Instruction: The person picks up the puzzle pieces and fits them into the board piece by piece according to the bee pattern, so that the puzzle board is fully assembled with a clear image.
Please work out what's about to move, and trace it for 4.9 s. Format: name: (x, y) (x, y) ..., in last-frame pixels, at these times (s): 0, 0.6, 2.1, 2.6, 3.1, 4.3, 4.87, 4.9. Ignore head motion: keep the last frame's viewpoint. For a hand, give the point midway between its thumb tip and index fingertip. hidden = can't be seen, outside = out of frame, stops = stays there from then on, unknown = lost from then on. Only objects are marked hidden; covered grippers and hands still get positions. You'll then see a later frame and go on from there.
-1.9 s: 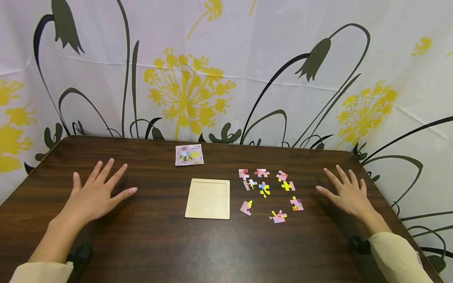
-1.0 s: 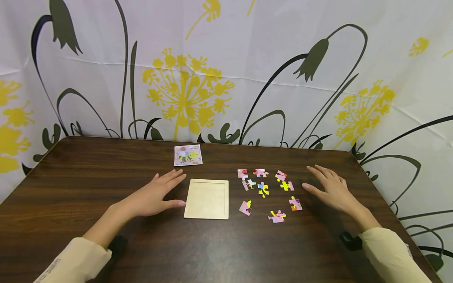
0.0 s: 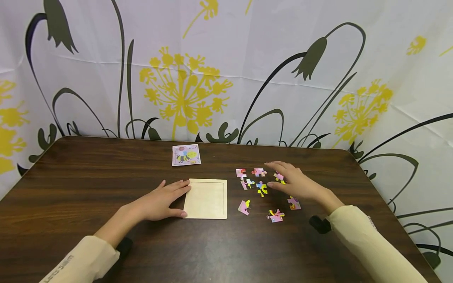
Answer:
right hand: (257, 174) (245, 169) (234, 173) (234, 171) (234, 172) (236, 171) stops

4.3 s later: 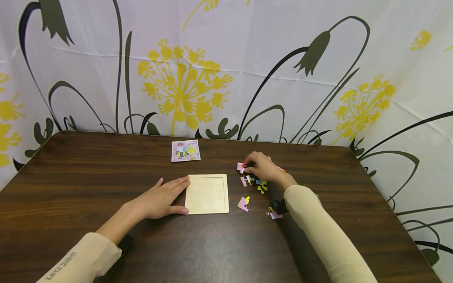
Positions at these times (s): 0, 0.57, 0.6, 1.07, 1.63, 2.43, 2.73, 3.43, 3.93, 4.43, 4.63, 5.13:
pink corner puzzle piece with red patch: (242, 167) (241, 165) (240, 165) (226, 172) (205, 188) (202, 188) (200, 184) (196, 183) stops
right hand: (236, 167) (235, 165) (235, 165) (221, 172) (202, 187) (197, 186) (196, 183) (192, 183) stops

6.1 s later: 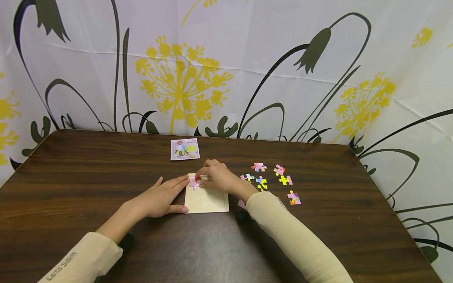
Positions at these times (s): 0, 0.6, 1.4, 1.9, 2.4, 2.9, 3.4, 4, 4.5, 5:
right hand: (190, 182) (196, 178) (233, 164) (251, 162) (252, 167) (252, 167) (253, 168) (254, 169) (255, 166) (251, 166)

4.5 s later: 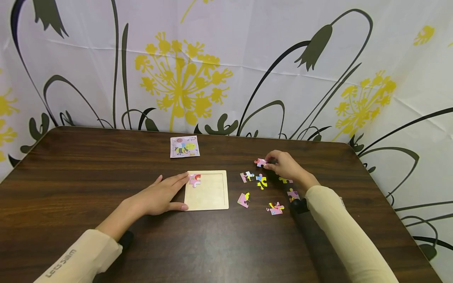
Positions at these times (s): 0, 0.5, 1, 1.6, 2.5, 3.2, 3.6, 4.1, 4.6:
pink edge puzzle piece with red tab: (260, 163) (256, 163) (243, 164) (217, 171) hidden (205, 178) stops
right hand: (255, 164) (251, 164) (238, 166) (213, 172) unknown

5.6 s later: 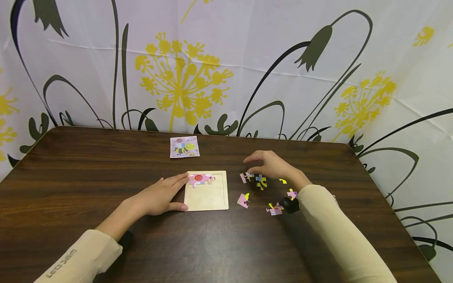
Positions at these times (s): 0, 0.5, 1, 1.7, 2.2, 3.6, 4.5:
right hand: (237, 167) (256, 167) (270, 168) (272, 168) (272, 168) (273, 167) (276, 166)

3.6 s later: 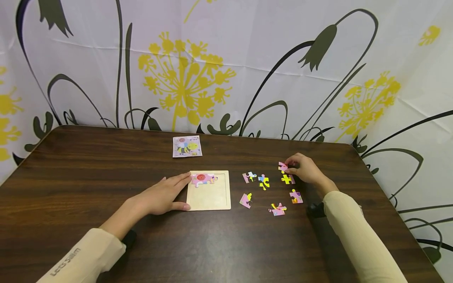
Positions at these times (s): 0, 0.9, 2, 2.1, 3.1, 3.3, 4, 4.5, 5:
pink corner puzzle piece with yellow tab: (283, 167) (286, 165) (277, 164) (276, 163) (241, 171) (235, 174) (221, 178) stops
right hand: (276, 167) (278, 166) (269, 164) (268, 164) (233, 171) (227, 174) (214, 177) stops

